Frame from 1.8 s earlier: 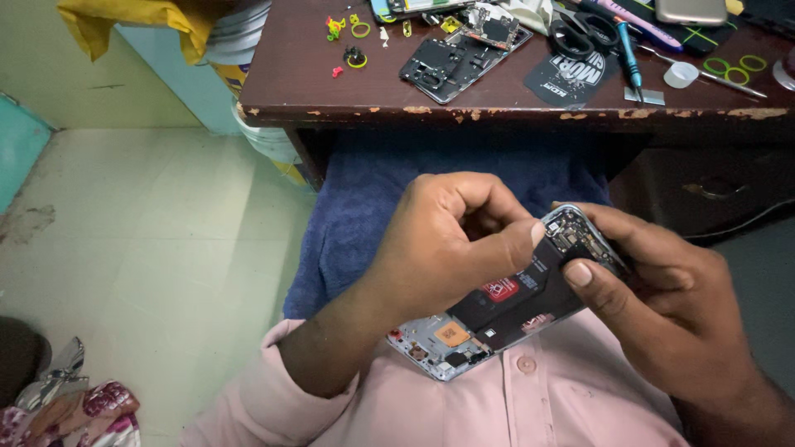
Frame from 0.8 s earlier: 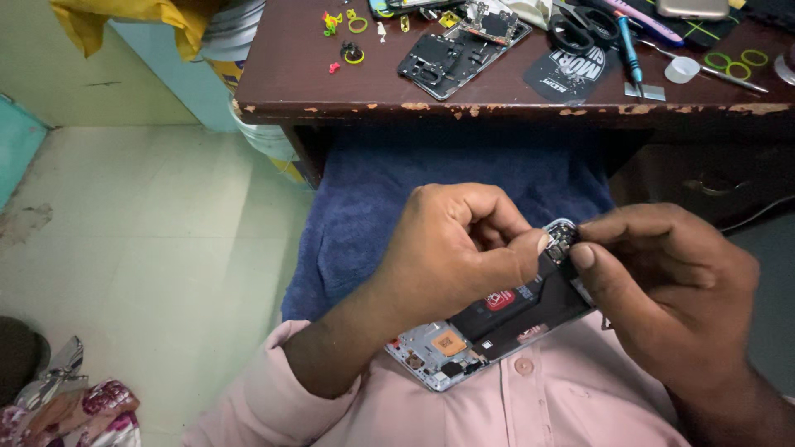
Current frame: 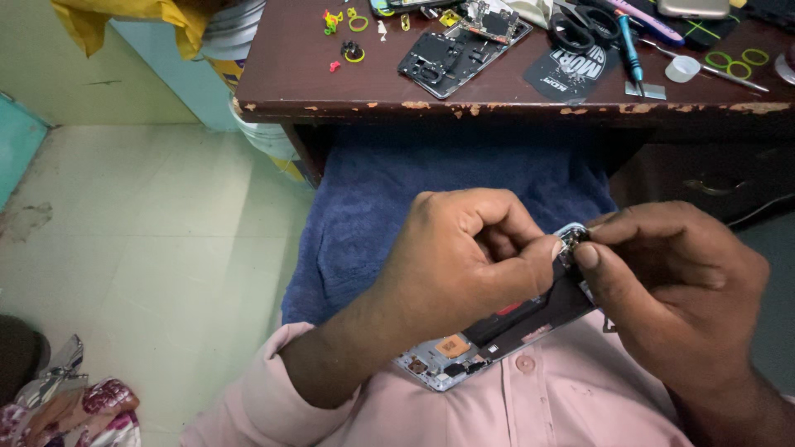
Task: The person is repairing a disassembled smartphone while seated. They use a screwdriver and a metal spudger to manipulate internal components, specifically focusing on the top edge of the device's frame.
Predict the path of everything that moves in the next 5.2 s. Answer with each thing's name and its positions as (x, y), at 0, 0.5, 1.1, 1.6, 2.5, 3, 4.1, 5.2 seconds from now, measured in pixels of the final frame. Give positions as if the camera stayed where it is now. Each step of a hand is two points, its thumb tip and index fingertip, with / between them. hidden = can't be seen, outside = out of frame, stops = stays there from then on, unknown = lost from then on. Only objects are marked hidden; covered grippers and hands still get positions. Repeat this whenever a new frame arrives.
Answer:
opened smartphone frame with battery: (506, 313) (509, 320) (509, 322) (510, 322) (510, 324) (508, 324) (466, 311) (455, 331)
small black phone component: (574, 246) hidden hidden hidden hidden hidden (535, 248) (506, 221)
left hand: (556, 254)/(537, 257) (561, 261)/(531, 260) (569, 265)/(536, 267) (569, 265)/(537, 269) (567, 267)/(539, 267) (564, 265)/(538, 267) (507, 243)/(494, 249) (490, 243)/(493, 260)
right hand: (587, 253)/(601, 232) (592, 252)/(604, 233) (595, 245)/(597, 233) (594, 246)/(603, 232) (595, 248)/(607, 238) (591, 247)/(598, 245) (548, 234)/(539, 236) (567, 205)/(568, 185)

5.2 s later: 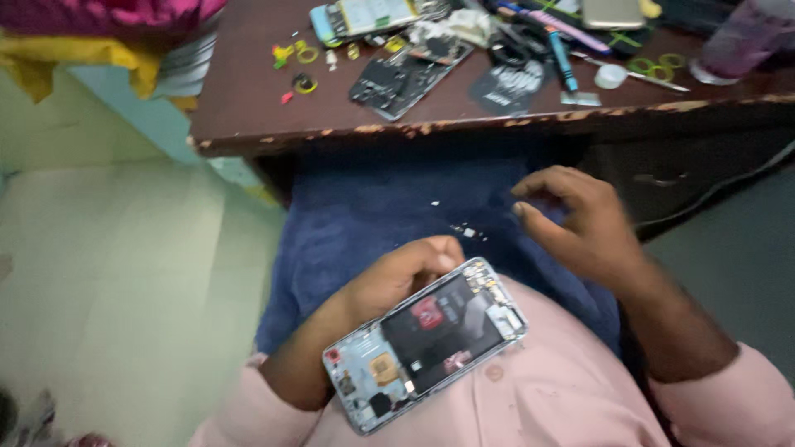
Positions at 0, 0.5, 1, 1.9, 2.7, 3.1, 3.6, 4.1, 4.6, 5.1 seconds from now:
metal spudger: (634, 73) (634, 73) (634, 73) (634, 73) hidden hidden (604, 148) (568, 236) (528, 169) (557, 124)
left hand: (451, 256)/(455, 271) (452, 258)/(457, 274) (447, 246)/(471, 274) (447, 253)/(483, 270) (450, 256)/(475, 267) (449, 250)/(475, 263) (450, 260)/(481, 272) (450, 262)/(478, 273) (453, 260)/(480, 275) (452, 256)/(482, 267)
right hand: (520, 213)/(521, 194) (507, 253)/(502, 235) (506, 292)/(493, 269) (552, 170)/(554, 152) (600, 62)/(604, 52) (584, 47)/(590, 48) (612, 82)/(610, 88) (555, 194)/(540, 187) (535, 173)/(525, 152) (556, 132)/(553, 114)

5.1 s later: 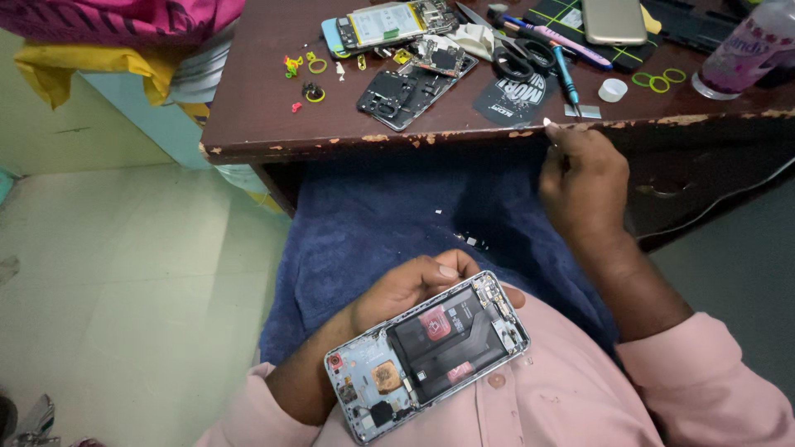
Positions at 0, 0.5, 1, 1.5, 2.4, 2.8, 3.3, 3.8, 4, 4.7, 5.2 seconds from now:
opened smartphone frame with battery: (427, 356) (426, 357) (426, 357) (429, 363) (424, 384) (426, 391) stops
metal spudger: (555, 138) (555, 156) (633, 221) (601, 288) (578, 314) (581, 313) (581, 312) (580, 310) (578, 312) (580, 323) (576, 308)
left hand: (450, 266)/(479, 278) (449, 268)/(476, 281) (447, 274)/(474, 282) (448, 294)/(478, 289) (441, 351)/(483, 299) (449, 364)/(489, 295) (446, 366)/(484, 296) (449, 362)/(493, 295) (446, 362)/(487, 293) (447, 364)/(480, 307) (446, 365)/(486, 295)
right hand: (554, 145)/(551, 128) (560, 167)/(553, 150) (588, 214)/(576, 209) (541, 300)/(536, 288) (531, 321)/(531, 315) (532, 321)/(533, 315) (530, 315)/(535, 315) (533, 318)/(538, 315) (531, 321)/(533, 316) (533, 337)/(538, 334) (526, 317)/(544, 323)

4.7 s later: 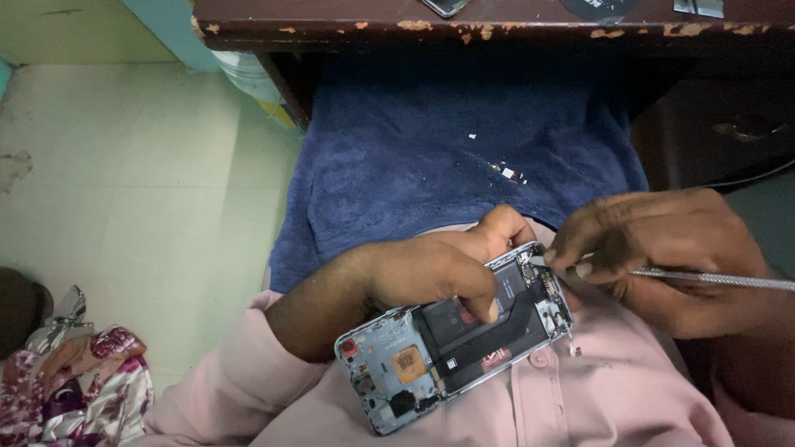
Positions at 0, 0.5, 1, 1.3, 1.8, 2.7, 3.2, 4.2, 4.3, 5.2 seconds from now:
metal spudger: (673, 276) (675, 257) (674, 258) (672, 261) (669, 279) (663, 275) (670, 261) (666, 288) stops
left hand: (485, 307)/(524, 246) (484, 308)/(535, 232) (477, 304)/(534, 242) (481, 309)/(530, 234) (481, 310)/(524, 242) (477, 308)/(520, 229) (480, 313)/(528, 234) (478, 314)/(529, 238) (481, 315)/(528, 237) (478, 311)/(524, 230)
right hand: (592, 285)/(600, 283) (589, 262)/(612, 270) (590, 264)/(607, 268) (586, 267)/(605, 271) (580, 287)/(596, 283) (576, 278)/(589, 275) (583, 267)/(596, 269) (572, 281)/(593, 276) (565, 281)/(589, 270) (565, 275)/(589, 264)

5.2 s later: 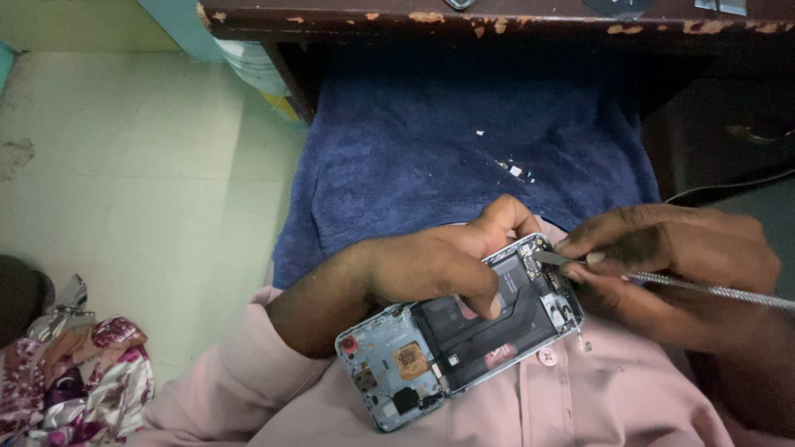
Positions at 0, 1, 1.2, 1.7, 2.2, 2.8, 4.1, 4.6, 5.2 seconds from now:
metal spudger: (677, 283) (679, 265) (677, 260) (674, 253) (672, 250) (673, 246) (677, 292) (685, 251) (674, 272)
left hand: (487, 307)/(534, 226) (487, 309)/(537, 236) (489, 309)/(538, 230) (488, 309)/(537, 233) (487, 303)/(528, 233) (488, 304)/(536, 228) (489, 316)/(533, 263) (486, 307)/(539, 239) (486, 310)/(533, 229)
right hand: (576, 272)/(602, 262) (594, 262)/(599, 254) (590, 266)/(595, 252) (586, 263)/(588, 248) (577, 261)/(587, 251) (581, 255)/(597, 249) (576, 290)/(612, 292) (595, 246)/(606, 237) (584, 271)/(593, 258)

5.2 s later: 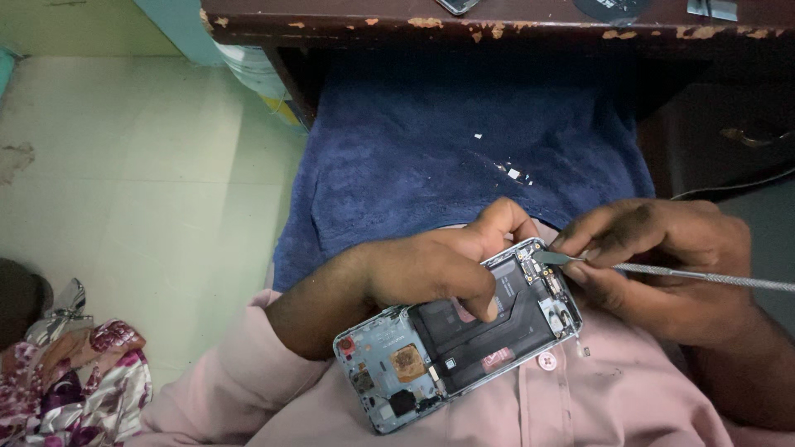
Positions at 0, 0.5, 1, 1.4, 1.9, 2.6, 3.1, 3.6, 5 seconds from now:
opened smartphone frame with battery: (457, 335) (455, 336) (456, 334) (456, 335) (457, 336) (475, 191) (485, 170) (497, 190) (542, 194)
metal spudger: (673, 272) (673, 272) (672, 273) (672, 274) (672, 268) (684, 225) (599, 236) (662, 209) (703, 160)
left hand: (485, 310)/(533, 229) (486, 310)/(531, 230) (487, 309)/(535, 227) (486, 309)/(529, 228) (486, 310)/(534, 229) (453, 163)/(444, 93) (470, 148)/(430, 92) (487, 168)/(449, 85) (552, 147)/(508, 109)
right hand: (583, 271)/(592, 258) (576, 271)/(591, 262) (580, 270)/(588, 260) (578, 270)/(587, 260) (583, 273)/(591, 260) (615, 169)/(566, 187) (524, 235)/(514, 230) (582, 172)/(543, 169) (592, 119)/(596, 126)

